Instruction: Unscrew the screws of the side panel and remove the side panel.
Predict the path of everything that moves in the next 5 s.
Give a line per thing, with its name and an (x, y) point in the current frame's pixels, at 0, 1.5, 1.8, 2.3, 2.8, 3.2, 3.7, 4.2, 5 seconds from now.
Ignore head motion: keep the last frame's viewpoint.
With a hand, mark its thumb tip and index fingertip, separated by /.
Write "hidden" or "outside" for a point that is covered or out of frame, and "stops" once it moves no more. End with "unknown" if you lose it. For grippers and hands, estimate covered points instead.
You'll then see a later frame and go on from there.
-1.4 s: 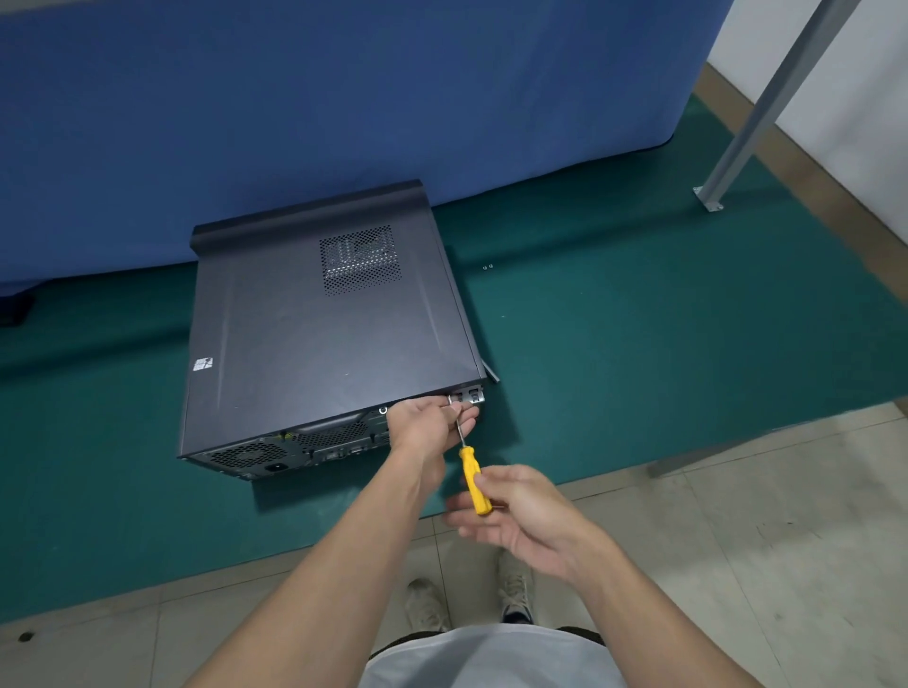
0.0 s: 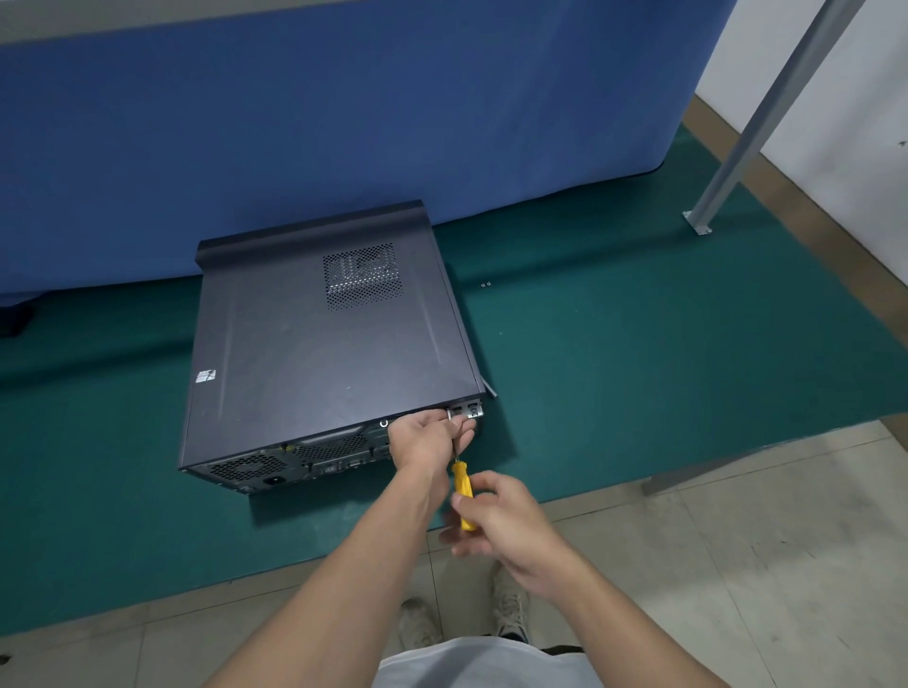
yellow-handled screwdriver: (460, 470) (468, 470) (467, 468) (464, 471) (465, 471) (465, 470) (463, 470) (472, 467) (535, 371)
small side panel screw: (450, 414) (451, 414) (450, 415) (450, 416) (449, 415) (451, 414) hidden hidden (498, 385)
left hand: (456, 424)/(450, 414) (456, 425)/(451, 414) (456, 422)/(452, 415) (462, 424)/(456, 422) (460, 423)/(458, 421) (459, 425)/(457, 421) (454, 422)/(459, 420) (454, 419)/(459, 419) (489, 389)/(496, 397)
right hand: (450, 501)/(449, 496) (455, 487)/(447, 495) (461, 496)/(464, 492) (458, 500)/(466, 486) (457, 500)/(466, 490) (459, 498)/(463, 489) (453, 496)/(462, 483) (465, 484)/(471, 474) (501, 376)/(505, 386)

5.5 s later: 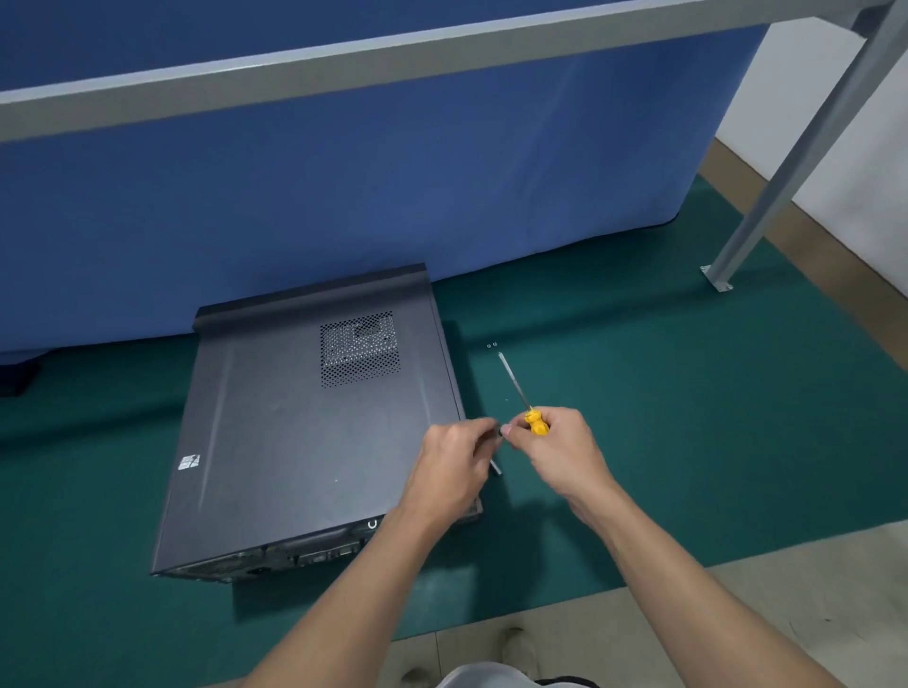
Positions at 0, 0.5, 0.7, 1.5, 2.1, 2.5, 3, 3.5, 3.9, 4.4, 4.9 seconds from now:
yellow-handled screwdriver: (532, 414) (505, 340) (489, 337) (490, 370) (497, 410) (506, 420) stops
dark gray computer side panel: (319, 417) (319, 417) (319, 417) (319, 417) (319, 417) (319, 417) (336, 400) (341, 398) (336, 398) (336, 404) (326, 404)
small side panel screw: (502, 431) hidden hidden hidden (469, 338) hidden hidden hidden hidden hidden hidden
left hand: (494, 433)/(495, 435) (423, 348)/(391, 325) (423, 349)/(392, 327) (423, 351)/(393, 330) (417, 359)/(394, 336) (367, 441)/(361, 406) (271, 557)/(252, 487) (247, 547)/(230, 479) (247, 545)/(228, 477) (235, 544)/(220, 479) (248, 549)/(222, 487)
right hand: (506, 427)/(509, 440) (500, 347)/(502, 357) (488, 344)/(488, 351) (488, 370)/(494, 371) (500, 409)/(501, 402) (452, 434)/(454, 444) (324, 519)/(333, 533) (305, 497)/(322, 516) (297, 497)/(319, 504) (293, 502)/(318, 502) (298, 528)/(312, 536)

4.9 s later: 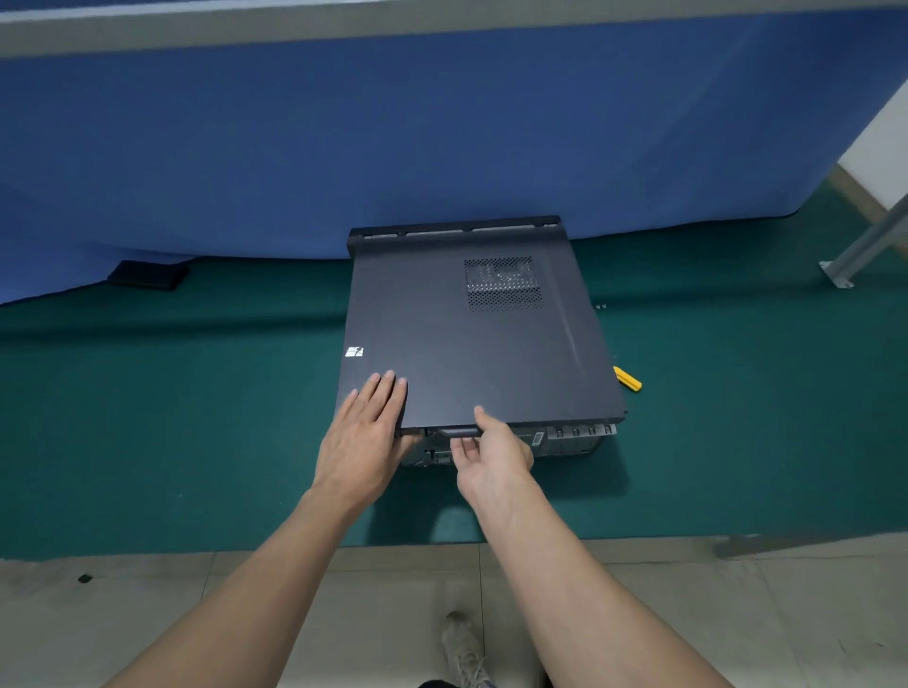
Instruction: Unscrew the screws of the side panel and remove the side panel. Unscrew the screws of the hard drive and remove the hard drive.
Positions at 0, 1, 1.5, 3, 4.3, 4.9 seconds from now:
yellow-handled screwdriver: (620, 373) (620, 373) (620, 373) (620, 373) (637, 319) (617, 237)
dark gray computer side panel: (470, 323) (598, 245) (793, 302) (742, 370) stops
left hand: (414, 425)/(397, 369) (522, 331)/(533, 293) (771, 348)/(759, 323) (677, 388)/(677, 374) (616, 342)/(591, 307) (595, 324)/(543, 270)
right hand: (465, 411)/(474, 422) (635, 295)/(629, 282) (845, 334)/(850, 326) (743, 418)/(736, 414) (635, 320)/(646, 321) (619, 229)/(628, 238)

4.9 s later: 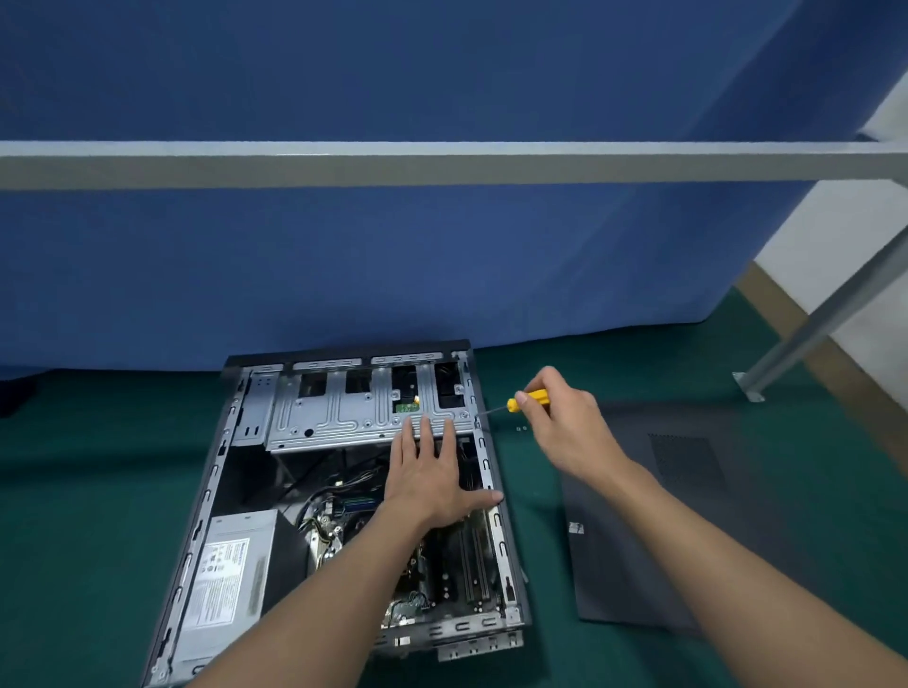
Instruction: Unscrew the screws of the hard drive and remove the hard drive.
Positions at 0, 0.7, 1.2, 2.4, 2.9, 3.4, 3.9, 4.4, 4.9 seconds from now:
yellow-handled screwdriver: (515, 404) (488, 383) (473, 378) (472, 378) (472, 382) (469, 375) (471, 371) (473, 381) (472, 380)
right hand: (518, 392)/(529, 402) (483, 370)/(495, 373) (462, 365)/(484, 366) (469, 364)/(476, 362) (466, 368)/(475, 369) (471, 370)/(470, 372) (465, 371)/(466, 367) (446, 368)/(473, 364) (448, 358)/(481, 363)

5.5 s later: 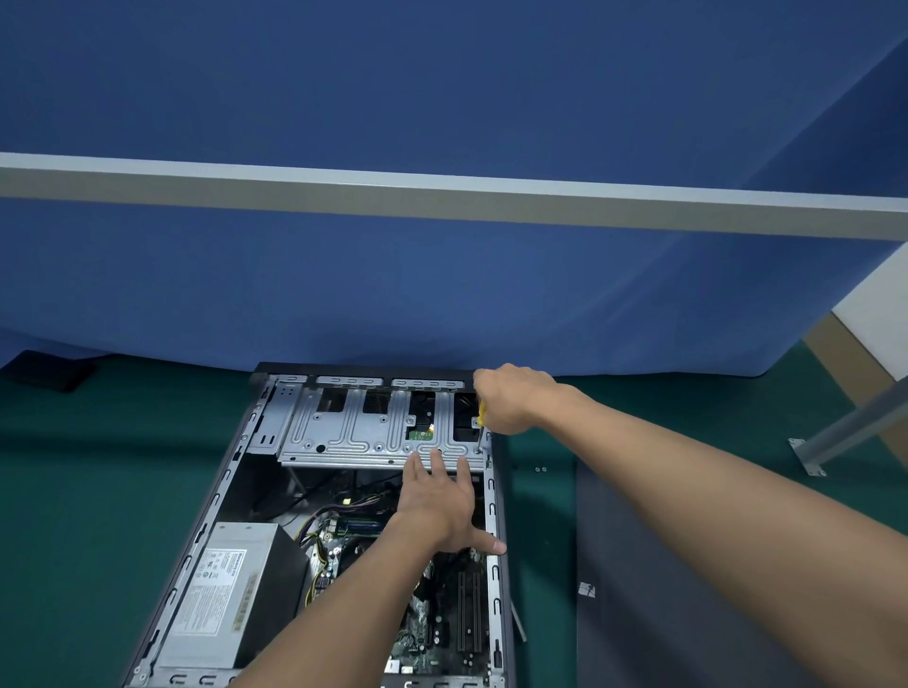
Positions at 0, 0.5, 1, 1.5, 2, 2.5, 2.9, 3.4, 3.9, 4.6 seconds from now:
right hand: (485, 410)/(492, 400) (460, 402)/(496, 398) (467, 389)/(503, 406) (466, 407)/(489, 400) (467, 392)/(507, 406) (467, 394)/(502, 407) (468, 393)/(504, 405) (475, 394)/(504, 405) (488, 404)/(495, 409) (473, 391)/(509, 405)

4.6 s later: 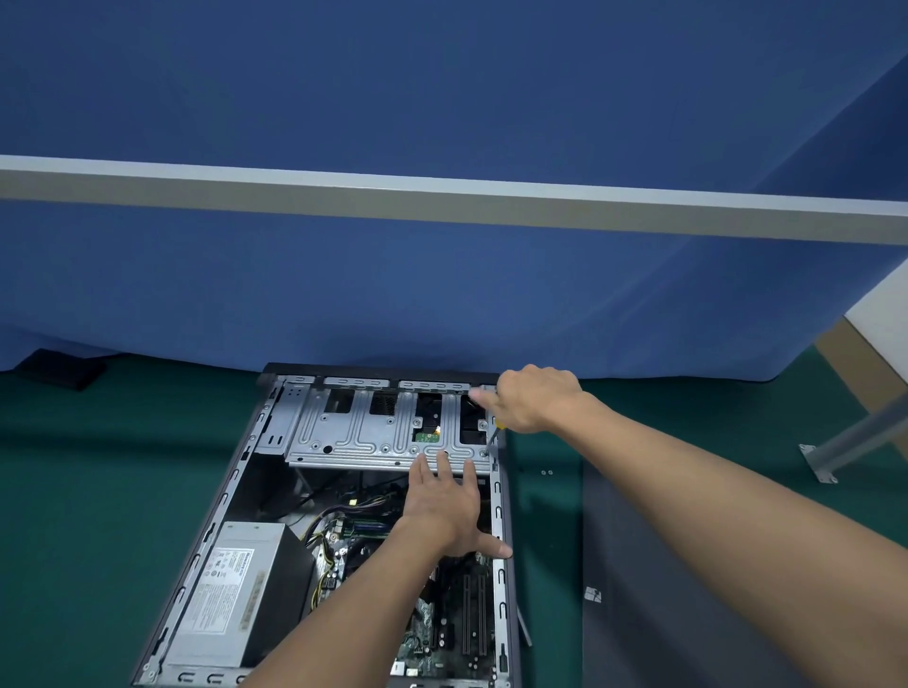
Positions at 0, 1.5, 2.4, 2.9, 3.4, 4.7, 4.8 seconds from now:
yellow-handled screwdriver: (499, 424) (541, 465) (579, 458) (583, 461) (526, 458) (448, 386) (439, 388)
small hard drive screw: (487, 454) (488, 452) (540, 450) (563, 463) hidden (513, 467) (513, 467)
left hand: (506, 546)/(464, 453) (476, 446)/(480, 442) (537, 455)/(541, 457) (502, 438)/(480, 431) (463, 452)/(410, 416) (423, 457)/(409, 416) (423, 457)/(409, 415)
right hand: (480, 394)/(516, 408) (543, 462)/(556, 477) (541, 452)/(543, 444) (570, 462)/(571, 471) (537, 470)/(534, 472) (448, 377)/(447, 380) (440, 380)/(440, 384)

